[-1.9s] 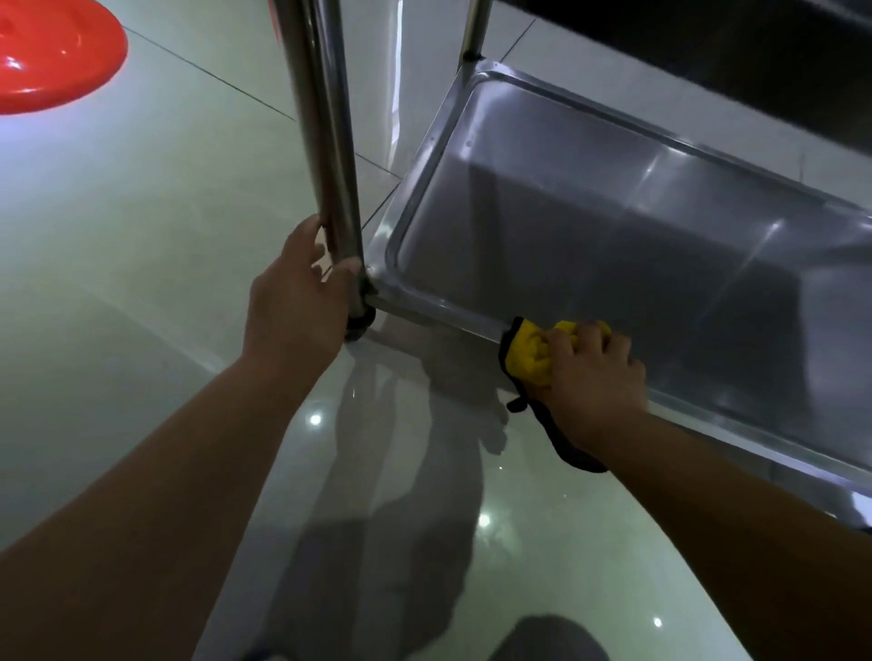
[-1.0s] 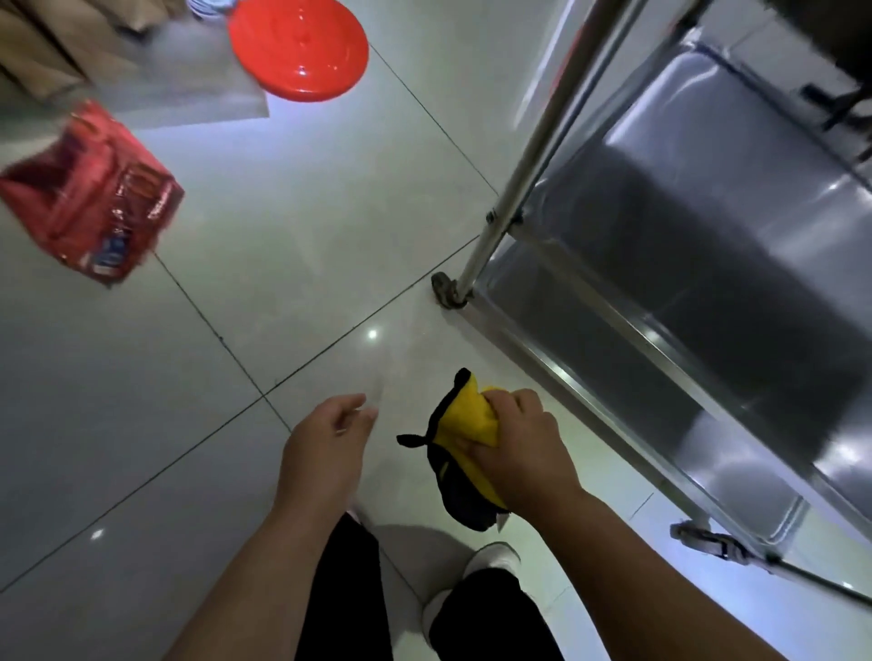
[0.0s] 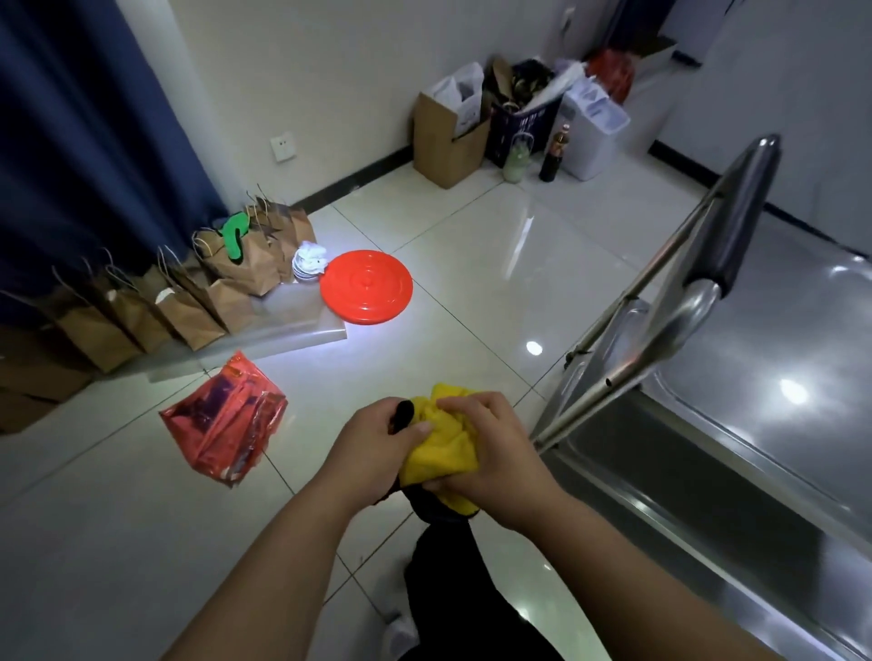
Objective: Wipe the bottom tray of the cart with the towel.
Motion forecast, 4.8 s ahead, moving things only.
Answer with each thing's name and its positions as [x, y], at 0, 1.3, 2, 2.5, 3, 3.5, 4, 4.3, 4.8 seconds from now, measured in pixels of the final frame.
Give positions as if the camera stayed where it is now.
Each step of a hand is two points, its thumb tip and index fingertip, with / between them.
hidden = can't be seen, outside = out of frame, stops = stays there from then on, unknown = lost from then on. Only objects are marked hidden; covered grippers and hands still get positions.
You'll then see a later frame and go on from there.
yellow towel with black trim: [439, 447] [483, 172] [617, 168] [608, 239] [560, 300] [554, 344] [573, 369] [583, 373] [568, 368]
left hand: [429, 421]/[429, 420] [472, 141]/[478, 133] [602, 128]/[607, 127] [627, 182]/[629, 187] [583, 256]/[583, 261] [568, 312]/[571, 316] [578, 329]/[584, 328] [587, 334]/[602, 323] [593, 338]/[604, 333]
right hand: [422, 487]/[434, 399] [479, 182]/[511, 178] [620, 172]/[631, 171] [606, 240]/[624, 252] [556, 300]/[568, 313] [551, 341]/[563, 359] [573, 369]/[581, 382] [572, 377]/[586, 383] [555, 362]/[564, 370]

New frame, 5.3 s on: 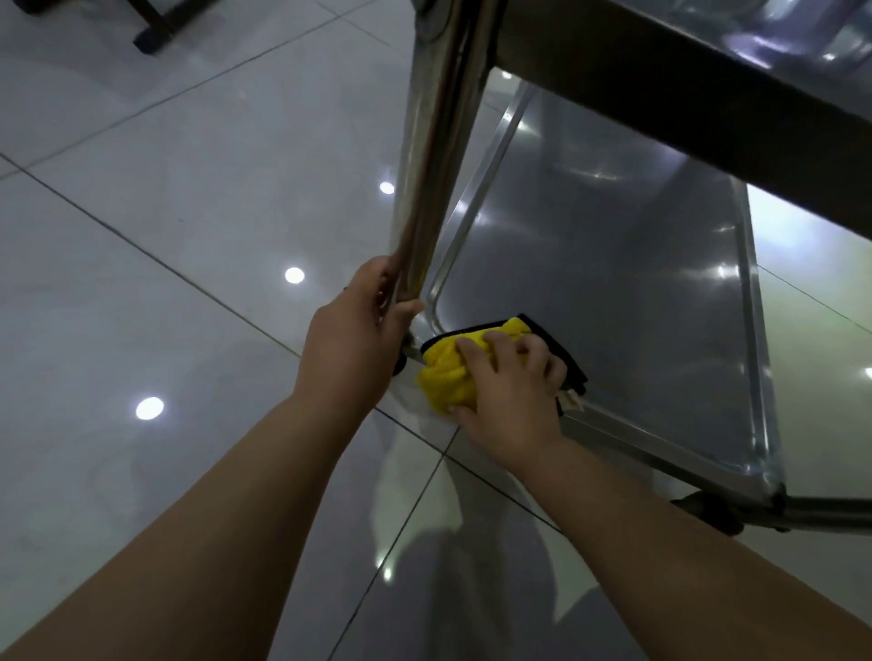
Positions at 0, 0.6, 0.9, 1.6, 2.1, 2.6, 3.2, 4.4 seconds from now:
yellow towel with black trim: [484, 358] [494, 359] [508, 369] [593, 422] [591, 415] [687, 465] [707, 468] [695, 488]
left hand: [413, 296]/[405, 258] [409, 291]/[406, 268] [413, 293]/[406, 269] [421, 302]/[407, 284] [517, 398]/[542, 368] [526, 404]/[542, 387] [565, 405]/[549, 390] [570, 409]/[553, 408]
right hand: [456, 419]/[466, 351] [459, 404]/[477, 355] [465, 405]/[486, 356] [552, 451]/[573, 399] [538, 444]/[568, 382] [649, 497]/[676, 440] [673, 508]/[687, 451] [679, 526]/[695, 461]

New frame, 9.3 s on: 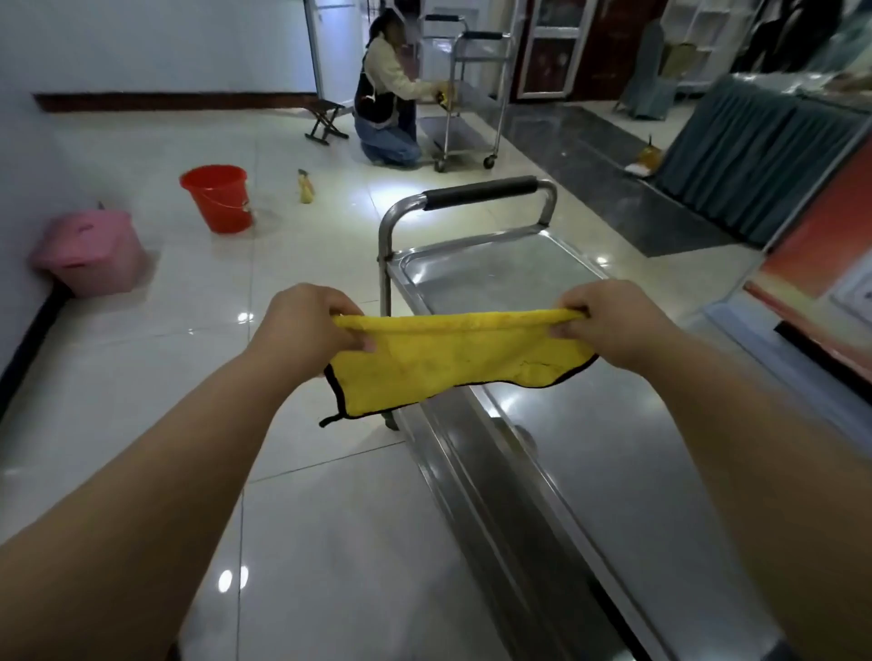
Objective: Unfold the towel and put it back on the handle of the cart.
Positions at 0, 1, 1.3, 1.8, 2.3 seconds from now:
yellow towel with black trim: [456, 357] [590, 410] [695, 450] outside outside
left hand: [375, 347]/[369, 324] [522, 310]/[523, 297] [608, 321]/[614, 317] outside outside
right hand: [550, 329]/[564, 331] [757, 458]/[770, 468] outside outside outside

